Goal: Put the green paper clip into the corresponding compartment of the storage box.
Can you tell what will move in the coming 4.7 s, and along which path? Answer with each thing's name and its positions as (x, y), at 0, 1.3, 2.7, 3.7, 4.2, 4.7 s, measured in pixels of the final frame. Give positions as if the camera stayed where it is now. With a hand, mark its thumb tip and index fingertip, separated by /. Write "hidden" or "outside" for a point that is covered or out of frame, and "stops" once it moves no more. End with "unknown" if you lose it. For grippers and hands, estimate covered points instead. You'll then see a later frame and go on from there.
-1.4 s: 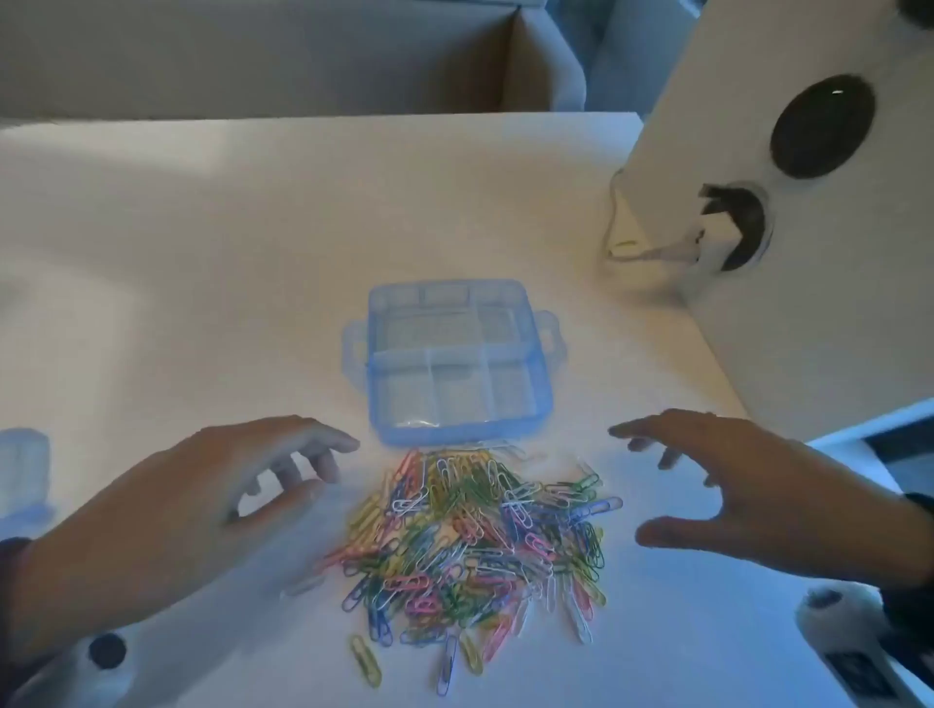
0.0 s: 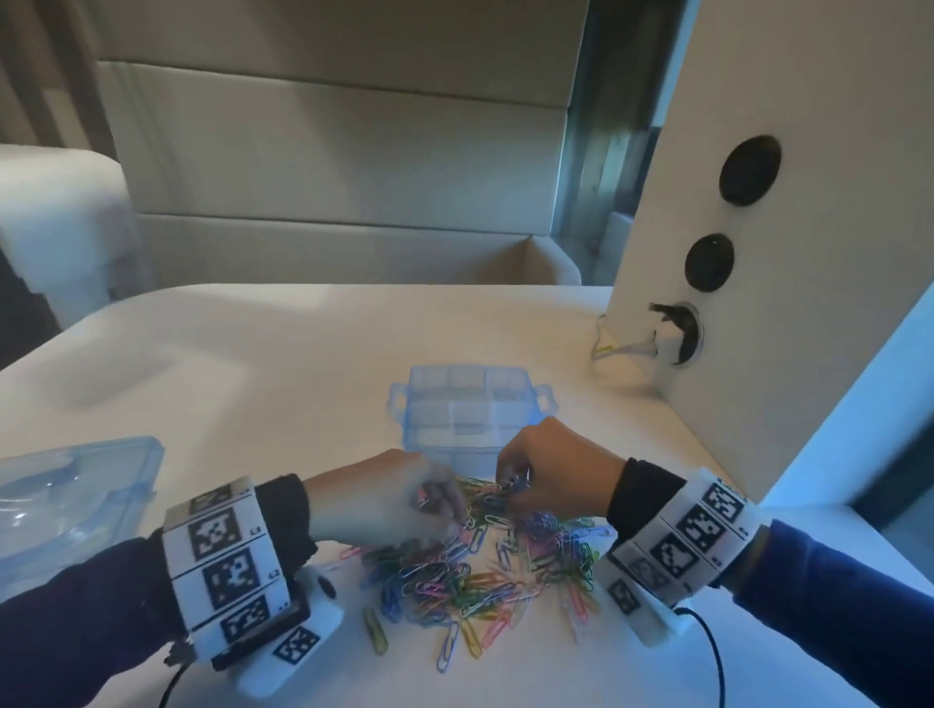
handful of colored paper clips: (514, 480) (451, 433) (461, 402) (430, 381) (448, 389) (448, 394)
left hand: (456, 517)/(456, 510) (460, 401)/(497, 410) (473, 378)/(498, 374) (431, 358)/(460, 354) (455, 365)/(495, 371) (455, 368)/(483, 371)
right hand: (500, 501)/(497, 481) (472, 405)/(461, 399) (451, 380)/(454, 377) (481, 368)/(479, 368) (462, 376)/(455, 369) (486, 367)/(492, 377)

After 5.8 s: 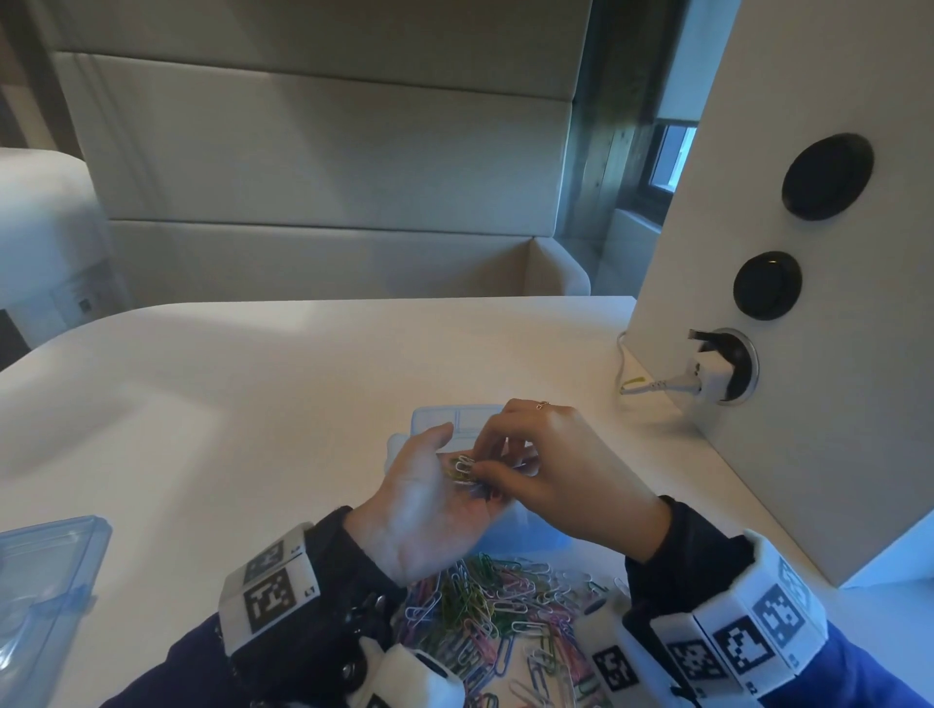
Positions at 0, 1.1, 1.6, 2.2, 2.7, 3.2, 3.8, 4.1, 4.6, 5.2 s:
handful of colored paper clips: (464, 472) (470, 468) (476, 468) (467, 463) (416, 427) (418, 424) (449, 453) (445, 455) (455, 467) (437, 438)
left hand: (459, 417)/(534, 445) (447, 410)/(531, 445) (462, 412)/(524, 442) (478, 429)/(525, 443) (432, 394)/(470, 384) (421, 394)/(473, 388) (448, 410)/(505, 425) (447, 413)/(475, 427) (462, 424)/(497, 440) (413, 402)/(481, 413)
right hand: (471, 461)/(471, 464) (500, 450)/(489, 449) (508, 458)/(493, 432) (515, 421)/(501, 430) (523, 395)/(512, 402) (500, 429)/(486, 432) (474, 468)/(474, 466) (469, 474)/(462, 468) (467, 486)/(471, 481) (478, 439)/(475, 447)

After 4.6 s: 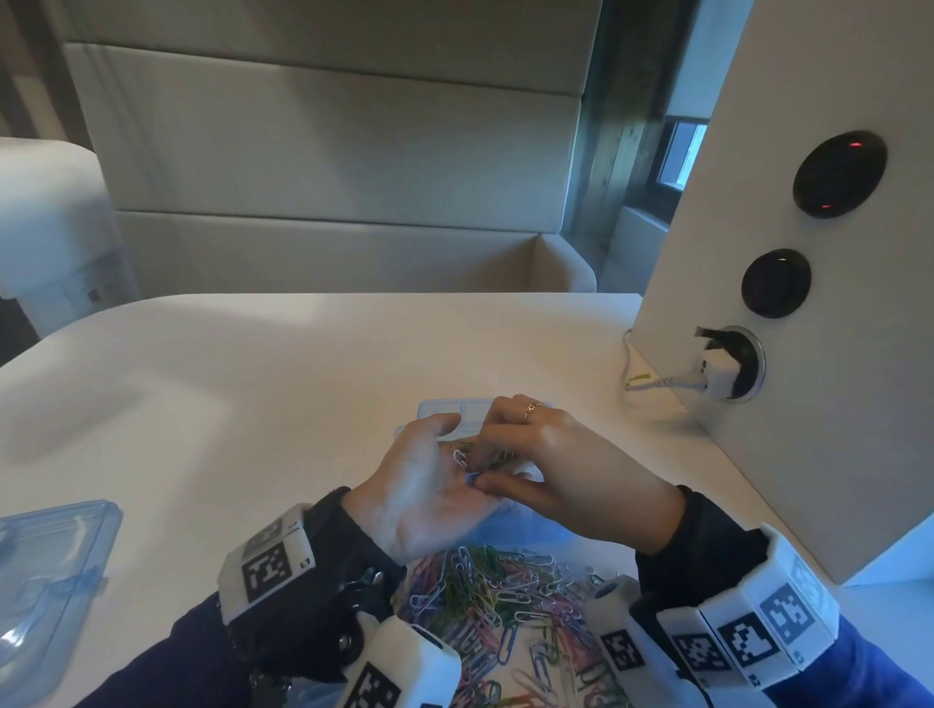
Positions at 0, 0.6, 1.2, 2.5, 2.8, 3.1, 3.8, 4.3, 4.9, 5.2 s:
handful of colored paper clips: (461, 458) (443, 430) (468, 450) (404, 399) (448, 428) (466, 432) (484, 432) (486, 450) (488, 443) (479, 438)
left hand: (468, 416)/(503, 432) (420, 394)/(487, 406) (452, 396)/(525, 414) (384, 367)/(449, 369) (428, 374)/(495, 403) (449, 380)/(524, 407) (451, 381)/(529, 416) (507, 448)/(544, 428) (497, 443)/(537, 440) (482, 433)/(515, 419)
right hand: (472, 477)/(477, 472) (484, 431)/(481, 439) (480, 436)/(472, 444) (479, 426)/(468, 419) (475, 430)/(467, 426) (488, 416)/(485, 423) (515, 411)/(497, 411) (504, 430)/(502, 431) (508, 425)/(514, 431) (504, 420)/(508, 422)

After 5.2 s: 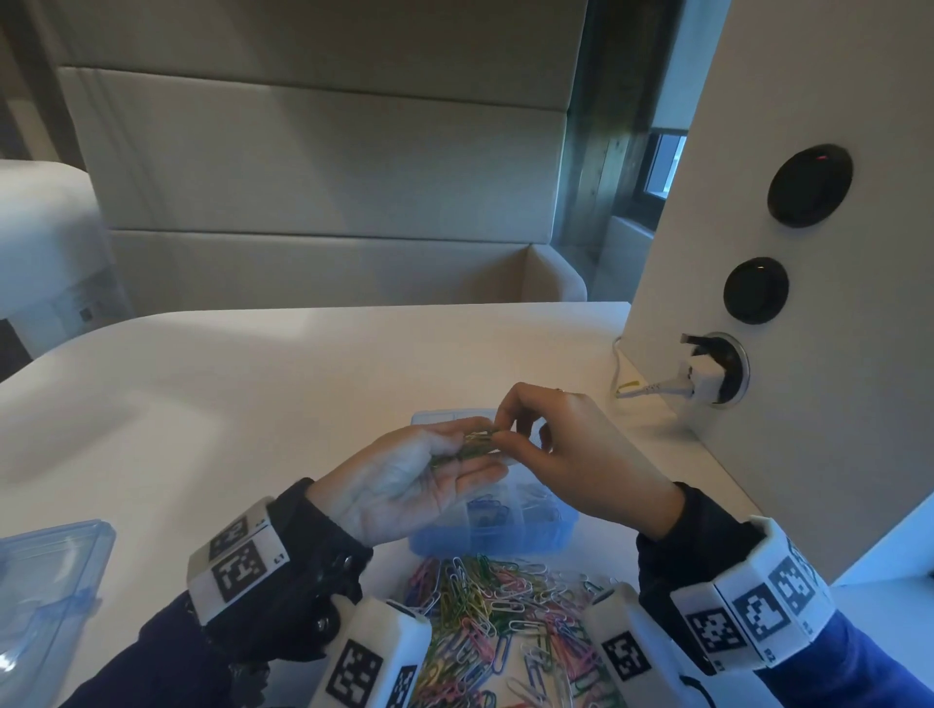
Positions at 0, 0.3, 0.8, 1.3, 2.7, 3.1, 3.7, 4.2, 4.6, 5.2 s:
handful of colored paper clips: (470, 448) (467, 450) (410, 437) (419, 429) hidden hidden hidden hidden hidden hidden
handful of green and white paper clips: hidden hidden hidden hidden hidden hidden (504, 569) (465, 544) (452, 521) (361, 430)
green paper clips: hidden (478, 441) (524, 416) (520, 444) (520, 444) (520, 444) (520, 444) hidden hidden hidden
left hand: (473, 443)/(505, 429) (475, 444)/(508, 427) (435, 418)/(460, 397) (417, 393)/(448, 414) (472, 393)/(488, 401) unknown
right hand: (495, 430)/(498, 432) (488, 447)/(492, 442) (533, 417)/(535, 414) (542, 425)/(540, 397) (532, 578)/(515, 545) (500, 646)/(489, 552) (490, 589)/(488, 568) (470, 546)/(454, 522) (496, 469)/(481, 472) (494, 440)/(481, 432)

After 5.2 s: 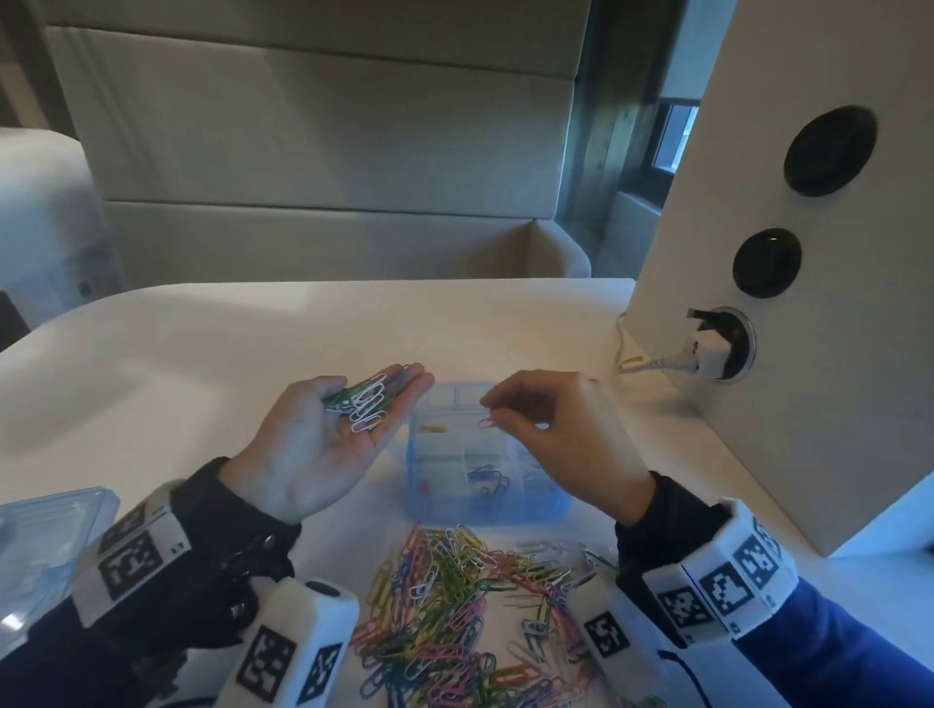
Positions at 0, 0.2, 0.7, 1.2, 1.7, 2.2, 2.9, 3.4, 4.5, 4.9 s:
handful of green and white paper clips: (362, 400) (380, 412) (417, 448) (429, 464) (435, 462) (441, 461) (434, 449) (438, 466) (425, 450) (404, 431)
green paper clip: hidden hidden hidden hidden hidden hidden hidden hidden (546, 442) (582, 466)
left hand: (358, 368)/(412, 364) (375, 380)/(433, 383) (424, 410)/(468, 413) (430, 431)/(460, 430) (440, 434)/(484, 436) (445, 432)/(487, 433) (440, 423)/(480, 425) (446, 437)/(466, 433) (423, 421)/(471, 428) (404, 407)/(454, 407)
right hand: (496, 411)/(483, 404) (466, 427)/(448, 410) (427, 470)/(421, 428) (434, 474)/(433, 473) (450, 428)/(446, 437) (467, 422)/(461, 422) (471, 434)/(461, 439) (434, 480)/(439, 474) (522, 415)/(518, 415) (551, 444)/(545, 432)

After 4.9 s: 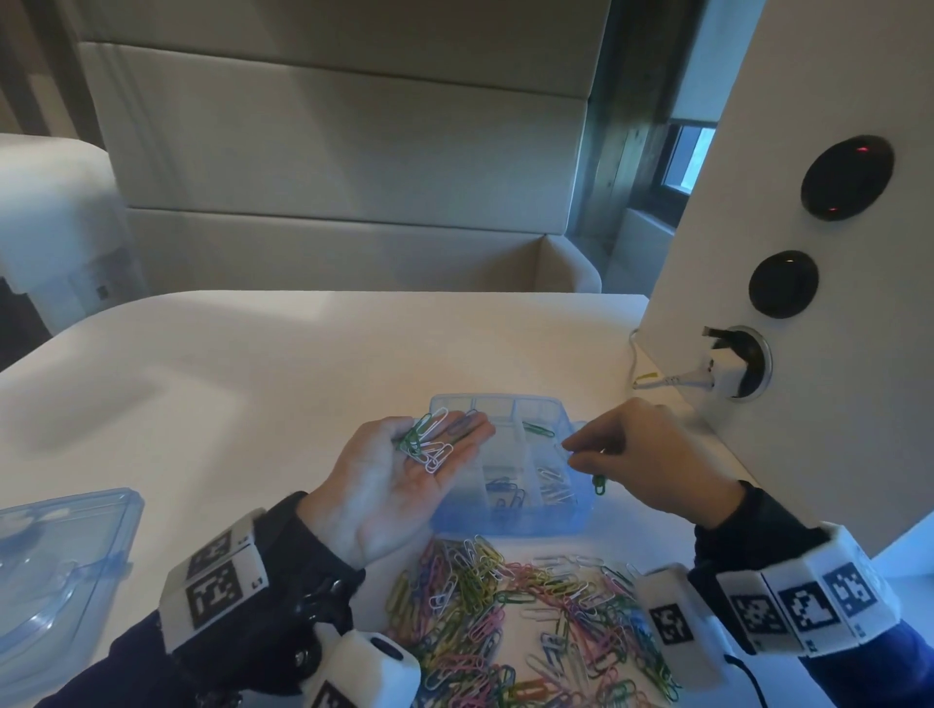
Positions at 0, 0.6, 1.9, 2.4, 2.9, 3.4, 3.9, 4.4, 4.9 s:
handful of green and white paper clips: (426, 441) (417, 429) (437, 445) (448, 453) (457, 461) (464, 467) (461, 465) (446, 453) (426, 435)
green paper clip: (600, 480) (557, 414) hidden hidden hidden hidden hidden (535, 428) (535, 428)
green paper clip: hidden hidden hidden hidden (455, 441) (454, 453) (518, 413) (561, 400) (534, 429)
left hand: (427, 418)/(474, 419) (421, 402)/(473, 405) (437, 417)/(482, 427) (451, 420)/(503, 439) (454, 418)/(509, 429) (455, 422)/(519, 431) (447, 428)/(504, 445) (439, 416)/(493, 428) (413, 399)/(472, 415)
right hand: (569, 457)/(562, 446) (575, 407)/(572, 395) (499, 434)/(483, 431) (498, 420)/(492, 425) (461, 441)/(454, 419) (460, 455)/(461, 446) (520, 417)/(520, 421) (569, 406)/(563, 407) (539, 400)/(547, 411)

